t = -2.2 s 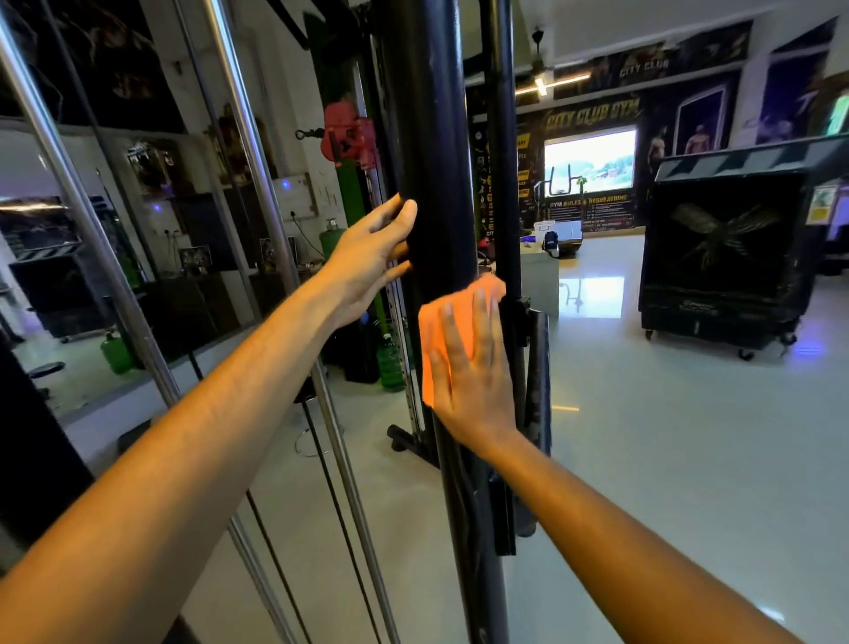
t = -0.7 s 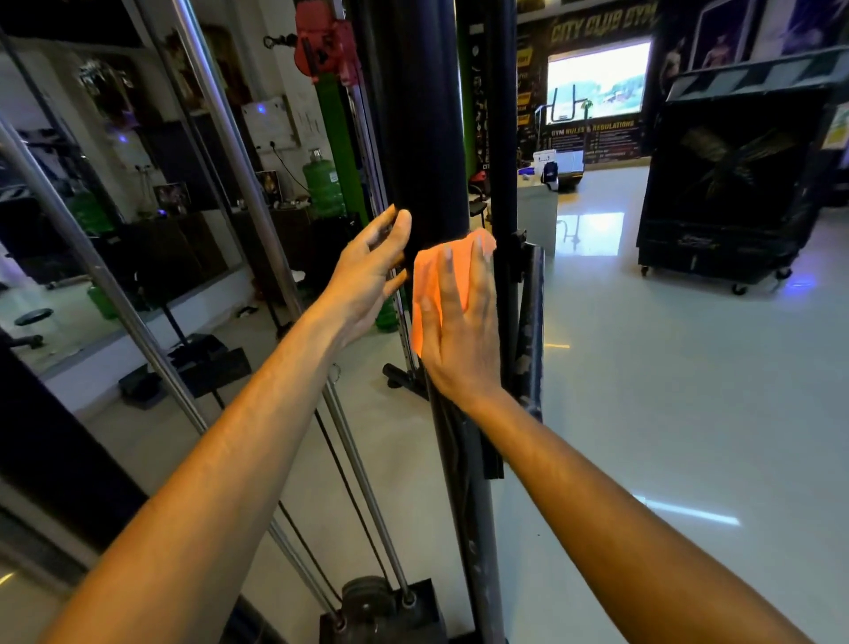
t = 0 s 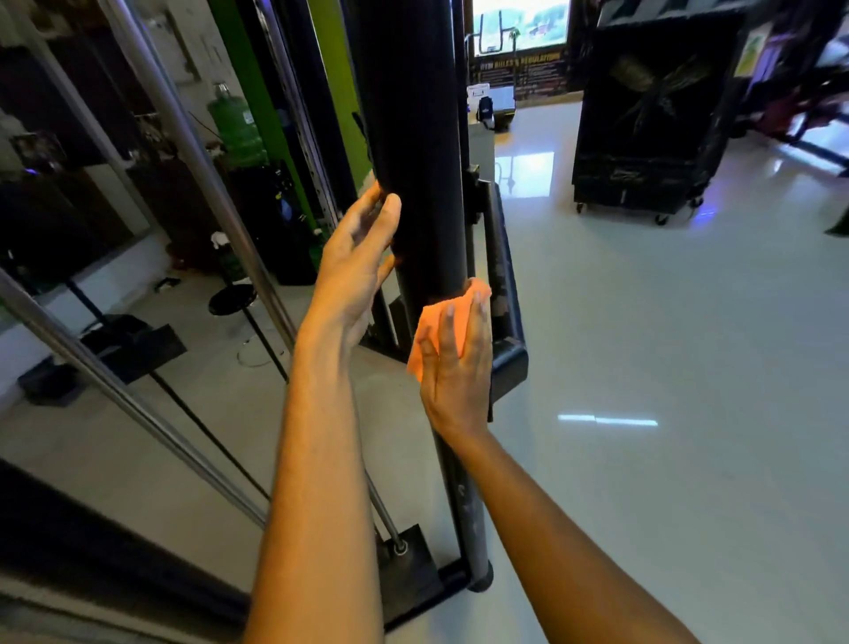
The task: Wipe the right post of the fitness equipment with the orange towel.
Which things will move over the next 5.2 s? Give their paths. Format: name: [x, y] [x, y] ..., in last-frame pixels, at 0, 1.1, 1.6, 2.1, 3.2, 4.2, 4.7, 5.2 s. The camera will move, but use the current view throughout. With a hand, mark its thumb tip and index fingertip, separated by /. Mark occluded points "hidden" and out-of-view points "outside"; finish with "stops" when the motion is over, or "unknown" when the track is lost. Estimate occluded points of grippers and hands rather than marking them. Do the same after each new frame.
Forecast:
orange towel: [448, 325] [455, 359] [456, 349] [468, 363] [469, 420] [463, 459] [461, 473] [464, 488]
left hand: [401, 205]/[379, 189] [412, 310]/[407, 294] [414, 315]/[405, 299] [415, 318]/[410, 304] [428, 379]/[424, 372] [437, 433]/[434, 410] [449, 457]/[432, 423] [451, 472]/[435, 443]
right hand: [421, 346]/[459, 300] [423, 379]/[457, 345] [421, 361]/[469, 330] [435, 380]/[477, 342] [439, 447]/[466, 408] [444, 473]/[462, 440] [449, 478]/[470, 453] [453, 494]/[471, 467]

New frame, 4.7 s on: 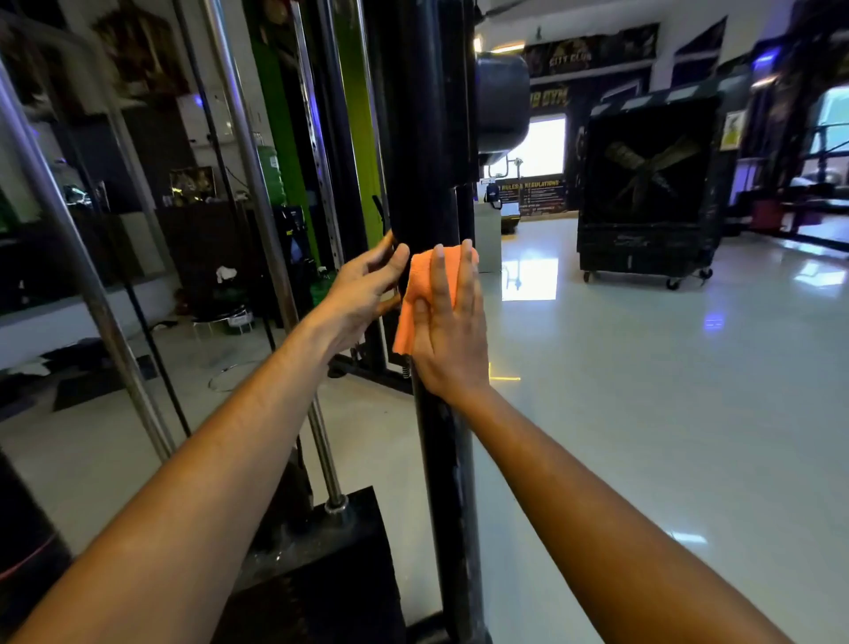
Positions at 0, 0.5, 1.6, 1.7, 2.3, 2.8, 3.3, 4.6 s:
orange towel: [432, 289] [438, 342] [450, 440] [455, 475] [455, 496] [455, 513] [455, 519] [466, 586]
left hand: [413, 249]/[396, 233] [417, 300]/[401, 284] [427, 418]/[433, 419] [426, 420]/[431, 416] [421, 419]/[427, 411] [434, 435]/[423, 427] [431, 456]/[427, 436] [441, 537]/[445, 517]
right hand: [414, 299]/[446, 248] [420, 349]/[450, 305] [435, 452]/[464, 416] [434, 499]/[461, 457] [441, 506]/[466, 468] [436, 527]/[464, 494] [439, 526]/[467, 498] [453, 603]/[471, 572]

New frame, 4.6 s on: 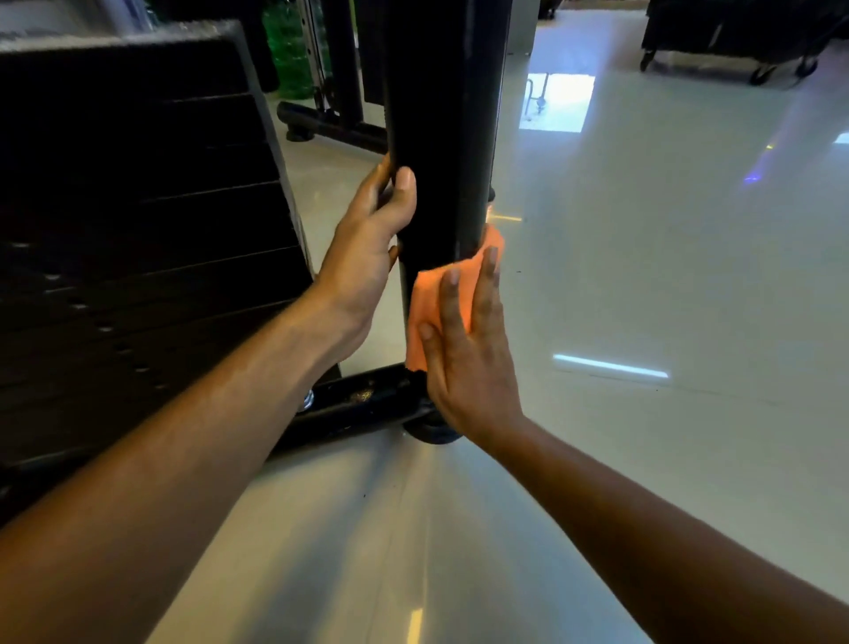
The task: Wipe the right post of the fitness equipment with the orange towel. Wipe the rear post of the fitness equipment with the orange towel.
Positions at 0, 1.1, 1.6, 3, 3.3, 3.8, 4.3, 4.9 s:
orange towel: [451, 292] [446, 367] [449, 387] [453, 381] [448, 369] [450, 370] [454, 375] [501, 501]
left hand: [409, 177]/[421, 156] [411, 295]/[418, 284] [410, 328]/[411, 305] [416, 326]/[416, 314] [417, 331]/[406, 329] [412, 329]/[409, 317] [413, 347]/[414, 320] [447, 482]/[441, 444]
right hand: [423, 325]/[465, 260] [426, 385]/[462, 343] [424, 401]/[465, 358] [418, 412]/[454, 369] [412, 391]/[455, 352] [419, 396]/[450, 358] [436, 412]/[453, 354] [487, 520]/[485, 458]

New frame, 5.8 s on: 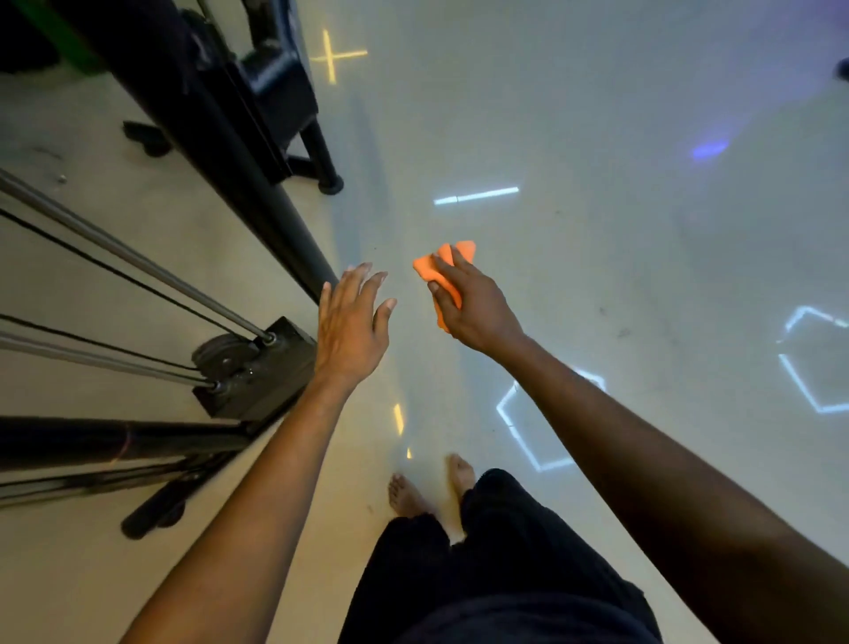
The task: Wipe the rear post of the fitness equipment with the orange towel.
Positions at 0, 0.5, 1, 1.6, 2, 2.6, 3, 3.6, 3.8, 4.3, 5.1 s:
orange towel: [444, 275] [425, 108] outside [277, 40] [286, 38] [272, 37] [284, 15] [282, 5] outside outside outside
left hand: [388, 298]/[382, 273] [342, 138]/[317, 91] [261, 79]/[209, 25] [246, 88]/[205, 32] [253, 90]/[201, 44] [249, 84]/[206, 40] [282, 90]/[215, 42] [294, 53]/[259, 39] [301, 42]/[261, 29] [295, 20]/[259, 15] [286, 11]/[255, 21]
right hand: [432, 283]/[435, 253] [417, 111]/[409, 71] [282, 8]/outside [289, 72]/[258, 29] [298, 81]/[268, 24] [270, 76]/[236, 39] [292, 39]/[255, 1] [299, 59]/[257, 16] outside outside outside

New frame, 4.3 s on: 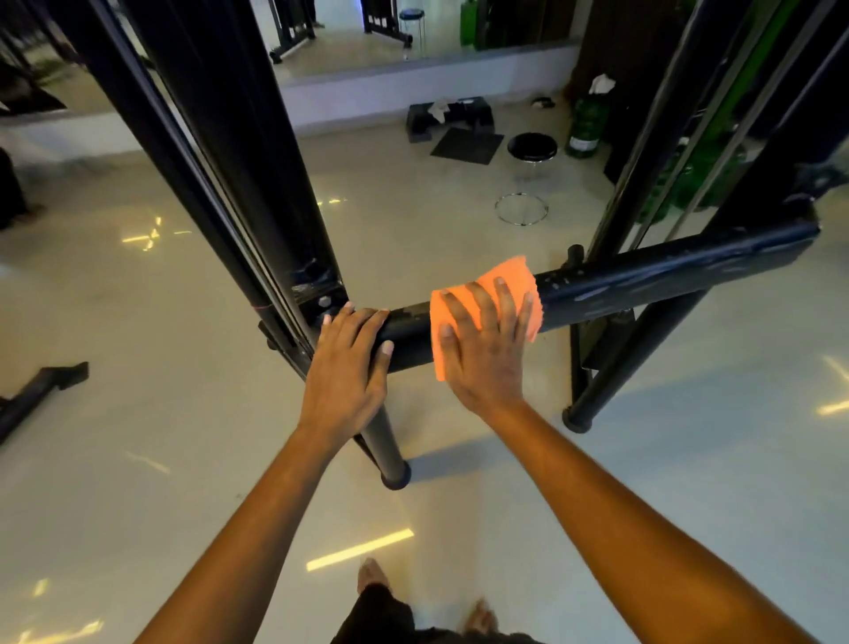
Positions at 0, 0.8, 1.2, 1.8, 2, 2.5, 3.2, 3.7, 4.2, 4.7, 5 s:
orange towel: [484, 308] [478, 310] [470, 310] [508, 301] [467, 312] [499, 306] [520, 310] [525, 308] [536, 298] [579, 286] [630, 272]
left hand: [383, 342]/[381, 314] [379, 332]/[381, 312] [383, 335]/[382, 312] [392, 326]/[397, 308] [399, 327]/[403, 307] [429, 322]/[428, 301] [428, 327]/[419, 299] [437, 339]/[419, 298] [475, 328]/[466, 291] [527, 306]/[517, 280] [555, 297]/[542, 273]
right hand: [452, 321]/[459, 288] [455, 328]/[459, 292] [449, 330]/[449, 292] [482, 316]/[497, 283] [437, 337]/[446, 299] [468, 330]/[474, 289] [476, 338]/[497, 299] [476, 329]/[505, 289] [503, 314]/[513, 277] [551, 307]/[546, 273] [602, 282]/[598, 255]

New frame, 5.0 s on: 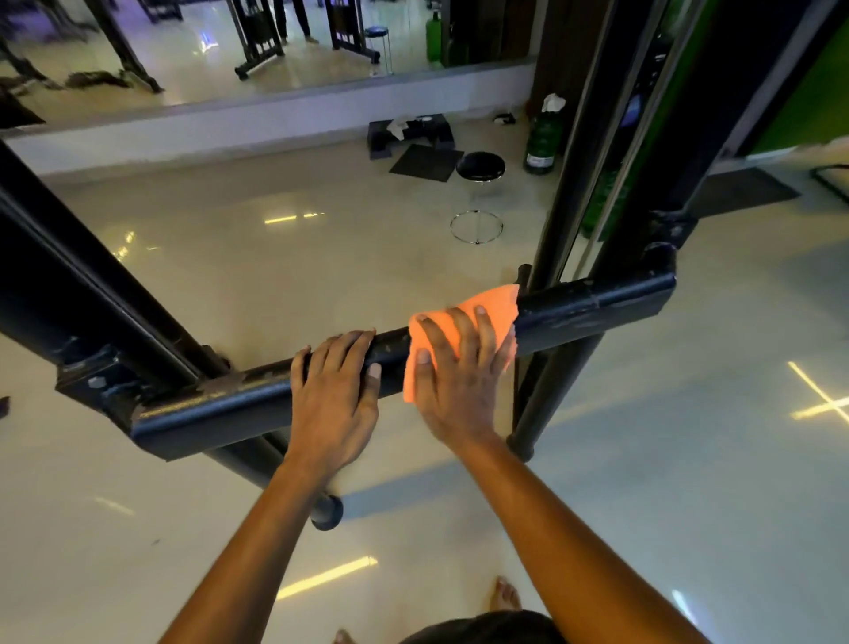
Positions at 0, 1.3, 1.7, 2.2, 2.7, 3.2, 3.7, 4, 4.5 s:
orange towel: [460, 335] [489, 322] [504, 327] [475, 350] [500, 335] [549, 318] [593, 297] [586, 298] [619, 287]
left hand: [369, 367]/[366, 336] [407, 356]/[397, 327] [399, 359]/[399, 323] [395, 362]/[397, 327] [427, 357]/[426, 322] [493, 341]/[483, 308] [521, 331]/[508, 299] [547, 318]/[527, 295] [565, 318]/[554, 288]
right hand: [426, 347]/[430, 314] [457, 328]/[456, 306] [469, 345]/[485, 306] [423, 368]/[467, 331] [455, 363]/[475, 320] [513, 352]/[523, 309] [564, 329]/[567, 289] [553, 329]/[548, 293] [592, 312]/[584, 280]

